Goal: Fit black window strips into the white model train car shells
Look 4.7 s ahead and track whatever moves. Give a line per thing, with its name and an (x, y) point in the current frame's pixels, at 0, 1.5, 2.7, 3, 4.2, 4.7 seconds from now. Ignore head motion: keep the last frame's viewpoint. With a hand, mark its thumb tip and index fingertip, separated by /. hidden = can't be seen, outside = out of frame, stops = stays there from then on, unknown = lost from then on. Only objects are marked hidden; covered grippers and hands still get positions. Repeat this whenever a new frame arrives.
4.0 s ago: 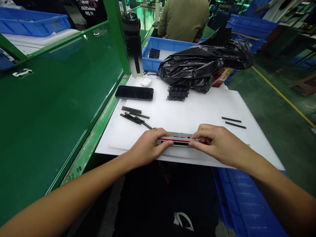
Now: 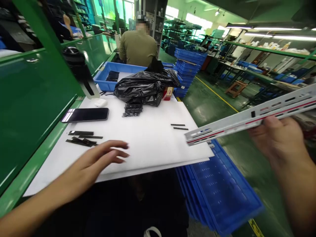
white model train car shell: (262, 115) (138, 149) (136, 145) (138, 146) stops
left hand: (119, 152)/(126, 146) (110, 149)/(119, 142) (105, 142)/(115, 140) (111, 146)/(116, 141) (113, 151)/(115, 146) (116, 148)/(114, 144)
right hand: (258, 111)/(254, 110) (132, 162)/(135, 144) (123, 145)/(130, 148) (123, 147)/(129, 147) (125, 151)/(125, 145) (129, 155)/(126, 143)

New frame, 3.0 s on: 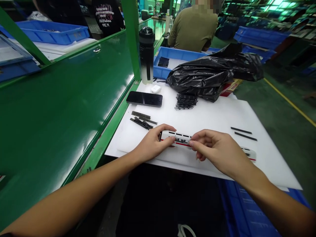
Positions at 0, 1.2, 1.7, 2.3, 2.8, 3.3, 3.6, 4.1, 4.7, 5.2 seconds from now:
white model train car shell: (206, 145) (207, 146) (206, 146) (212, 148) (211, 148) (207, 145) (208, 143) (210, 143) stops
black window frame strip: hidden hidden hidden hidden hidden (183, 107) (188, 109) (181, 137) (181, 140) (183, 144)
left hand: (175, 136)/(176, 131) (176, 142)/(176, 136) (179, 139)/(174, 134) (180, 145)/(177, 132) (181, 147)/(178, 136) (177, 135)/(176, 132) (175, 131)/(176, 136) (173, 129)/(175, 139) (178, 137)/(176, 139) (178, 142)/(178, 130)
right hand: (189, 141)/(191, 142) (188, 146)/(184, 138) (192, 151)/(192, 137) (203, 143)/(194, 138) (197, 143)/(193, 144) (185, 107)/(183, 109) (189, 110)/(185, 111) (188, 140)/(183, 139) (185, 140)/(183, 140) (189, 143)/(188, 140)

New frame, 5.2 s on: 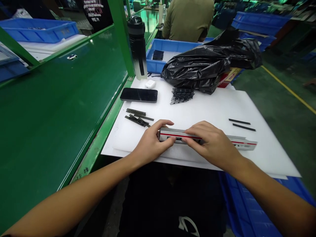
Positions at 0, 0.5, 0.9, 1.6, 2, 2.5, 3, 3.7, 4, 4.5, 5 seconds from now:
white model train car shell: (206, 139) (206, 140) (208, 140) (198, 142) (199, 139) (204, 137) (204, 138) (207, 142) (208, 143) (210, 145) (211, 146)
black window strip: hidden hidden hidden (149, 127) (157, 106) (178, 134) (178, 138) (180, 145) (181, 146) (182, 149) hidden
left hand: (174, 137)/(174, 125) (175, 134)/(174, 127) (177, 134)/(175, 125) (177, 146)/(177, 134) (173, 139)/(176, 130) (168, 128)/(174, 128) (172, 136)/(173, 130) (170, 146)/(178, 134) (168, 146)/(179, 135) (172, 148)/(181, 138) (169, 152)/(183, 140)
right hand: (185, 138)/(184, 135) (194, 140)/(189, 128) (193, 146)/(189, 136) (150, 126)/(153, 126) (159, 111)/(161, 111) (192, 138)/(188, 137) (186, 139)/(185, 130) (198, 143)/(193, 135) (192, 147)/(188, 133) (194, 150)/(188, 137) (199, 151)/(193, 138)

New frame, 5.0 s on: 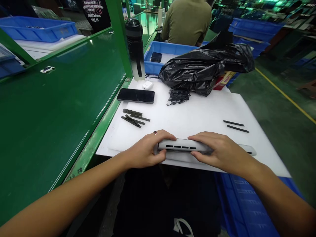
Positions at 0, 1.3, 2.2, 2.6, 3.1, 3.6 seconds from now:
white model train car shell: (205, 146) (202, 141) (200, 141) (199, 142) (197, 140) (199, 141)
black window strip: (234, 123) (221, 117) (173, 136) (170, 137) (175, 139) (175, 139)
left hand: (164, 152)/(177, 141) (168, 135)/(169, 133) (164, 129)/(169, 132) (165, 131)/(169, 132) (167, 137)/(166, 137) (162, 140)/(171, 136)
right hand: (194, 151)/(188, 139) (215, 118)/(212, 115) (186, 133)/(187, 136) (177, 136)/(178, 140) (187, 139)/(189, 141) (190, 141)/(191, 139)

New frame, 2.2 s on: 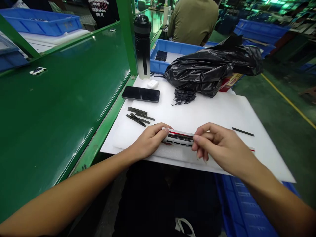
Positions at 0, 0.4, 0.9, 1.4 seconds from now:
left hand: (171, 129)/(176, 132) (172, 131)/(175, 133) (173, 137)/(172, 138) (168, 140)/(177, 136)
right hand: (194, 134)/(195, 137) (183, 137)/(184, 140) (193, 140)/(195, 143) (196, 142)/(197, 141)

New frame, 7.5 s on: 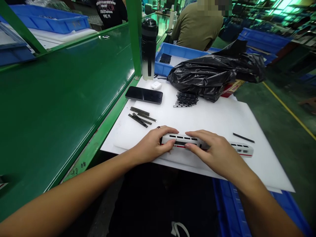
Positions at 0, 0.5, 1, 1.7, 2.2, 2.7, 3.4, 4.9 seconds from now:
black window frame strip: hidden hidden hidden (182, 106) (184, 119) (175, 136) (176, 140) hidden
left hand: (174, 141)/(179, 134) (177, 146)/(180, 137) (174, 147)/(179, 139) (172, 136)/(174, 129) (170, 126)/(175, 130) (169, 126)/(174, 131) (172, 137)/(171, 137) (176, 144)/(177, 131)
right hand: (186, 145)/(184, 135) (195, 148)/(191, 140) (187, 148)/(186, 139) (186, 107)/(183, 107) (188, 119)/(187, 125) (181, 135)/(184, 136) (183, 140)/(192, 147) (198, 145)/(190, 134)

